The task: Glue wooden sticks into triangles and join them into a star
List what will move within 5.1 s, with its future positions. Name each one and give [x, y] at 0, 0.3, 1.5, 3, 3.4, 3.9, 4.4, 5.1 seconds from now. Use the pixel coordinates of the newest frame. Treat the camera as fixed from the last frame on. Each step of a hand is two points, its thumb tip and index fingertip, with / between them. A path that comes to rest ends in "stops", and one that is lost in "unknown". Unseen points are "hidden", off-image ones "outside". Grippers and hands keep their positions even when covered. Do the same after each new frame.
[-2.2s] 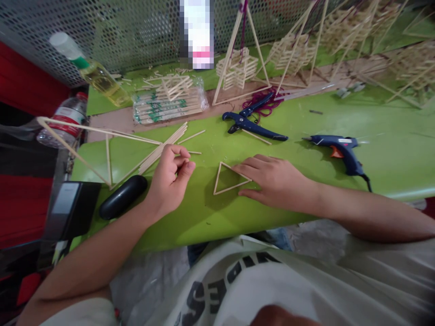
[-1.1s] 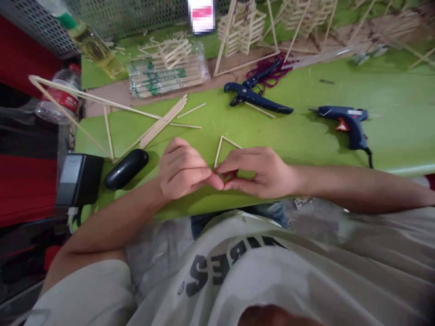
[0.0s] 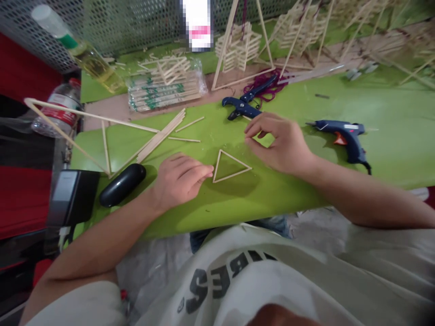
left hand: [209, 173]/[213, 173] [209, 171]/[210, 172] [204, 168]/[210, 162] [206, 168]/[212, 166] [207, 169]/[212, 166] [207, 169]/[212, 166] [209, 175]/[220, 168] [209, 174]/[216, 176]
right hand: [249, 139]/[250, 144] [247, 144]/[248, 147] [237, 172]/[233, 160] [235, 172]/[231, 161] [233, 174]/[231, 162] [233, 174]/[232, 163] [231, 176]/[234, 167] [226, 175]/[231, 180]

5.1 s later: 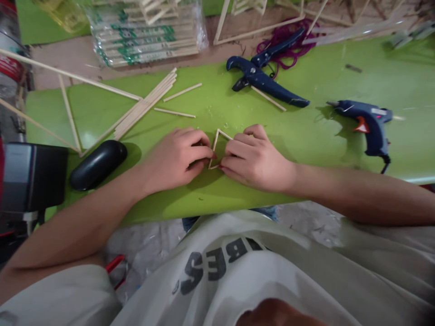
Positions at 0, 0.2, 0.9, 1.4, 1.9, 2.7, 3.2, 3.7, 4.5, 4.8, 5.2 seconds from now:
left hand: [204, 158]/[212, 161] [205, 158]/[211, 164] [209, 159]/[212, 165] [209, 160]/[210, 165] [210, 162]/[210, 165] [212, 163]/[207, 166] [212, 165]/[204, 167] [210, 160]/[204, 164] [215, 162]/[208, 166] [215, 165]/[207, 166] [212, 164]/[206, 169]

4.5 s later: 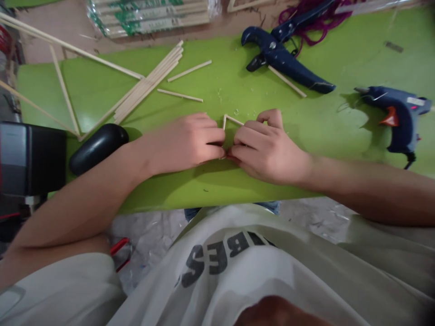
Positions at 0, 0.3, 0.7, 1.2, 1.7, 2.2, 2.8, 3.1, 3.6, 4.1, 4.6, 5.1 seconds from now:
left hand: [223, 151]/[214, 156] [223, 155]/[213, 157] [219, 154]/[212, 160] [217, 152]/[209, 160] [211, 149]/[214, 157] [220, 152]/[212, 160] [217, 157]/[213, 161] [215, 159]/[216, 161] [217, 158]/[216, 161] [208, 157]/[217, 158] [207, 160]/[217, 158] [211, 156]/[218, 156]
right hand: [233, 148]/[238, 155] [231, 148]/[238, 156] [229, 149]/[236, 156] [227, 147]/[234, 155] [225, 153]/[233, 155] stops

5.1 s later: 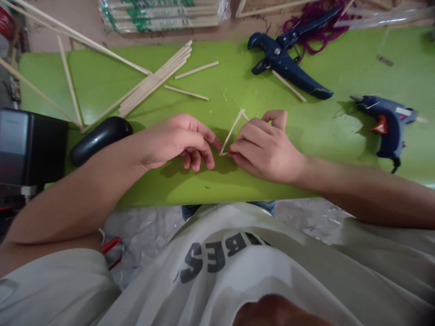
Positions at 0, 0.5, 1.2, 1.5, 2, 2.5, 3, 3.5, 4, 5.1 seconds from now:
small wooden stick triangle: [239, 133] [238, 131] [242, 100] [246, 110] [247, 118] [248, 138] [238, 176] [222, 154] [223, 139] [216, 123]
left hand: [215, 153]/[221, 153] [228, 155]/[223, 157] [236, 142]/[221, 142] [239, 150]/[223, 145] [234, 152]/[227, 149] [221, 136]/[223, 99] [238, 166]/[245, 161] [225, 132]/[209, 122] [212, 102]/[200, 107] [200, 85]/[188, 99]
right hand: [231, 149]/[237, 151] [229, 150]/[233, 151] [289, 112]/[293, 81] [267, 117]/[264, 118] [268, 127]/[267, 121] [264, 150]/[261, 143] [246, 179]/[245, 174] [261, 123]/[258, 135] [235, 179]/[203, 128] [250, 140]/[250, 144]

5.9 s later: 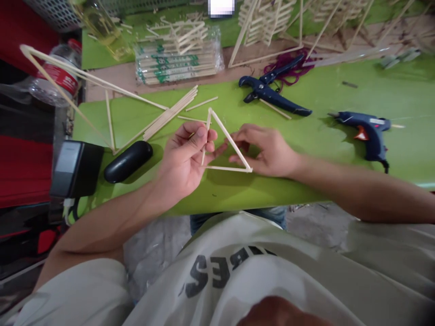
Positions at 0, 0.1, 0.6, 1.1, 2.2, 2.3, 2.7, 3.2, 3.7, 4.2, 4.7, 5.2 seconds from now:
small wooden stick triangle: [221, 149] [226, 155] [232, 164] [225, 152] [242, 139] [250, 131] [246, 139] [241, 147] [251, 178] [253, 182] [254, 182] [237, 145]
left hand: [212, 127]/[202, 134] [218, 133]/[207, 137] [231, 147]/[217, 148] [221, 139]/[209, 139] [204, 144]/[204, 119] [213, 143]/[213, 126] [225, 147]/[218, 138] [225, 146]/[223, 143] [237, 167]/[241, 167] [239, 168]/[246, 167] [248, 180]/[243, 173] [216, 132]/[212, 139]
right hand: [230, 160]/[226, 149] [230, 162]/[225, 158] [236, 152]/[234, 155] [250, 125]/[249, 121] [246, 151]/[249, 150] [254, 147]/[254, 145] [247, 158]/[248, 152] unknown

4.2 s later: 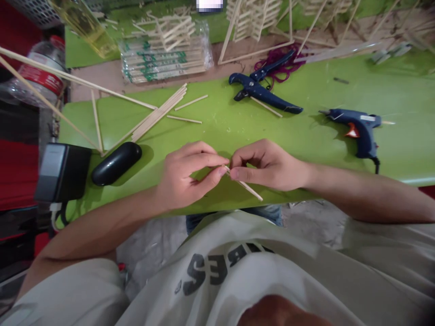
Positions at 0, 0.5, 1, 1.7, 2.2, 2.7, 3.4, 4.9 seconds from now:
small wooden stick triangle: [240, 183] [241, 183] [222, 146] [217, 129] [218, 121] [227, 127] [200, 147] [184, 97]
left hand: [226, 170]/[233, 168] [235, 182]/[231, 174] [200, 133]/[198, 140] [187, 119]/[187, 129] [192, 123]/[192, 133] [193, 132]/[198, 127] [207, 141]/[202, 128] [196, 127]/[185, 121]
right hand: [228, 186]/[240, 182] [229, 191]/[241, 186] [270, 131]/[252, 128] [265, 117]/[241, 131] [226, 153]/[229, 158] [241, 142]/[237, 144] [242, 144]/[236, 138] [275, 89]/[290, 109]

